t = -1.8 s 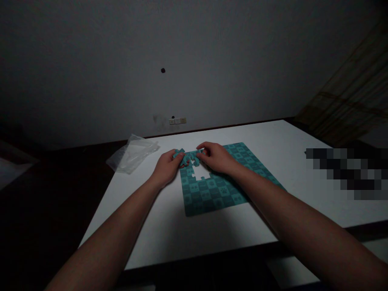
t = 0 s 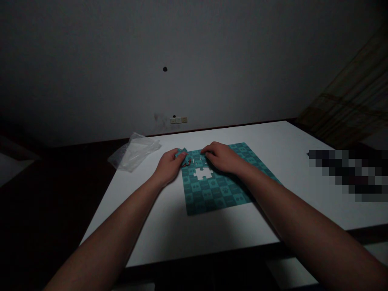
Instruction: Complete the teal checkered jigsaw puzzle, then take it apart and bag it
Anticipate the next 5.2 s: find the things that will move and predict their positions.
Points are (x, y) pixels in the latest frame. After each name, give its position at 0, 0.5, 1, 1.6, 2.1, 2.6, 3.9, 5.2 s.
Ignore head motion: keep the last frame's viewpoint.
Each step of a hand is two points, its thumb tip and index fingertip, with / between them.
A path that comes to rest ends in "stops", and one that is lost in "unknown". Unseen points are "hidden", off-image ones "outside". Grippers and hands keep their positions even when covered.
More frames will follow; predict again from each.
teal jigsaw piece: (183, 154) (183, 155) (183, 155) (183, 154) (183, 154) (183, 154) (183, 155) (201, 171)
right hand: (207, 154)/(201, 154) (205, 160)/(200, 159) (201, 167)/(198, 159) (201, 166)/(197, 159) (198, 170)/(193, 160) (198, 169)/(193, 162) (195, 164)/(192, 153) (199, 165)/(191, 166)

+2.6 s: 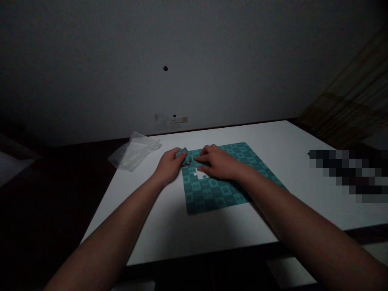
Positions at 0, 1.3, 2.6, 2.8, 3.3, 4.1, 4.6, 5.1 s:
teal jigsaw piece: (183, 154) (183, 154) (201, 170) (201, 171) (202, 173) (202, 173) (202, 174) hidden
right hand: (198, 169)/(193, 161) (196, 163)/(192, 153) (199, 164)/(191, 166) (198, 166)/(190, 167) (202, 170)/(191, 169) (202, 171)/(193, 168) (202, 171)/(193, 169) (203, 175)/(195, 172)

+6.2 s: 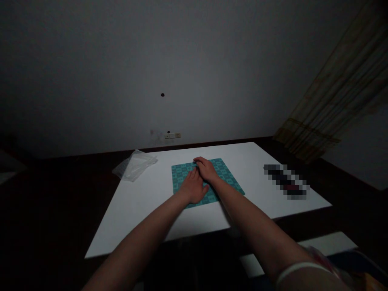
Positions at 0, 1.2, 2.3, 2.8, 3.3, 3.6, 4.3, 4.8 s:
teal checkered jigsaw puzzle: (204, 179) (204, 179) (203, 186) (211, 187) (219, 194) (223, 196) (223, 190) (223, 191)
clear plastic bag: (135, 165) (135, 165) (135, 165) (136, 167) (141, 184) stops
left hand: (209, 186)/(204, 171) (199, 183)/(191, 171) (157, 191)/(158, 172) (146, 185)/(145, 179) (201, 227)/(201, 205) (215, 241)/(212, 213) (218, 223)/(209, 201) (208, 224)/(208, 204)
right hand: (198, 162)/(192, 160) (211, 170)/(213, 161) (215, 170)/(213, 169) (188, 226)/(187, 203) (214, 233)/(203, 216) (225, 236)/(210, 216) (220, 228)/(208, 213) (220, 228)/(208, 216)

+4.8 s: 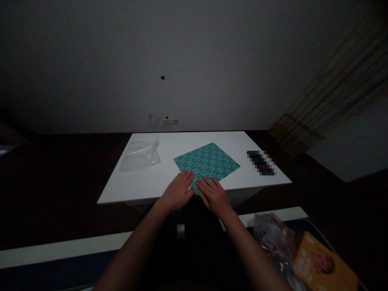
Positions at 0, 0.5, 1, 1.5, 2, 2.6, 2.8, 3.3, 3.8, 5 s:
teal checkered jigsaw puzzle: (206, 164) (205, 162) (204, 161) (203, 162) (202, 165) (202, 163) (202, 163) (199, 167) stops
stack of teal jigsaw pieces: hidden (203, 176) (202, 176) hidden hidden (206, 172) (199, 176) (201, 178) (204, 179) (214, 183)
stack of teal jigsaw pieces: hidden hidden hidden hidden hidden (188, 174) (188, 175) (186, 176) (184, 179) (180, 185)
left hand: (193, 190)/(195, 176) (195, 187)/(195, 175) (200, 182)/(196, 167) (198, 191)/(195, 173) (196, 193)/(198, 182) (188, 177)/(192, 171) (192, 182)/(191, 170) (188, 195)/(192, 183) (184, 180)/(189, 173) (180, 187)/(184, 179)
right hand: (202, 193)/(194, 185) (204, 180)/(198, 176) (204, 182)/(199, 173) (204, 193)/(200, 180) (207, 192)/(201, 183) (206, 174)/(201, 170) (199, 181)/(195, 174) (201, 194)/(195, 182) (204, 182)/(199, 177) (215, 189)/(211, 181)

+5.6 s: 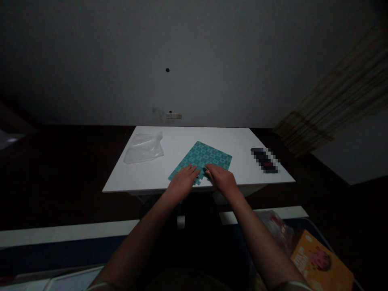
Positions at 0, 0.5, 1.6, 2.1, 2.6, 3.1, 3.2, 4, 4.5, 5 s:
stack of teal jigsaw pieces: (207, 171) (206, 177) (217, 170) (215, 174) (212, 178) (213, 170) (214, 169) (197, 177) (199, 183) (205, 176)
stack of teal jigsaw pieces: hidden hidden (179, 180) (178, 180) (176, 180) (189, 178) (189, 178) (187, 180) stops
left hand: (194, 178)/(199, 171) (194, 187)/(201, 177) (177, 182)/(184, 172) (183, 192)/(184, 175) (176, 183)/(183, 175) (189, 180)/(196, 173) (191, 182)/(198, 173) (189, 183)/(195, 173) (184, 184)/(194, 174) (181, 185)/(192, 179)
right hand: (208, 172)/(205, 168) (208, 188)/(202, 174) (218, 176)/(215, 168) (211, 186)/(211, 171) (214, 185)/(209, 177) (216, 171)/(213, 167) (216, 170)/(213, 165) (198, 182)/(193, 175) (201, 188)/(194, 181) (203, 180)/(200, 174)

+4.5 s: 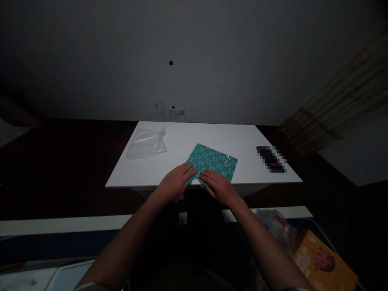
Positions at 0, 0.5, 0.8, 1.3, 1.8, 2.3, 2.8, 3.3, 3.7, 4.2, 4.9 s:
stack of teal jigsaw pieces: (202, 180) (208, 174) (213, 171) (223, 165) (220, 176) (224, 180) (225, 167) (227, 161) (218, 163) (217, 163) (219, 167)
stack of teal jigsaw pieces: (189, 176) (188, 175) (187, 175) (197, 172) (198, 180) (197, 176) (195, 167) (188, 159) (187, 157) (190, 159) (197, 164)
left hand: (187, 181)/(197, 172) (184, 182)/(195, 176) (188, 176)/(194, 169) (196, 174)/(202, 166) (196, 184)/(203, 171) (195, 177)/(199, 171) (198, 168)/(194, 166) (190, 159)/(190, 153) (188, 157)/(188, 153) (190, 159)/(189, 155) (197, 167)/(202, 154)
right hand: (204, 185)/(197, 178) (206, 177)/(203, 171) (209, 173)/(207, 169) (222, 167)/(220, 161) (218, 184)/(215, 172) (222, 182)/(218, 175) (221, 168)/(219, 164) (222, 160)/(222, 156) (218, 164)/(216, 159) (219, 165)/(215, 159) (218, 172)/(215, 161)

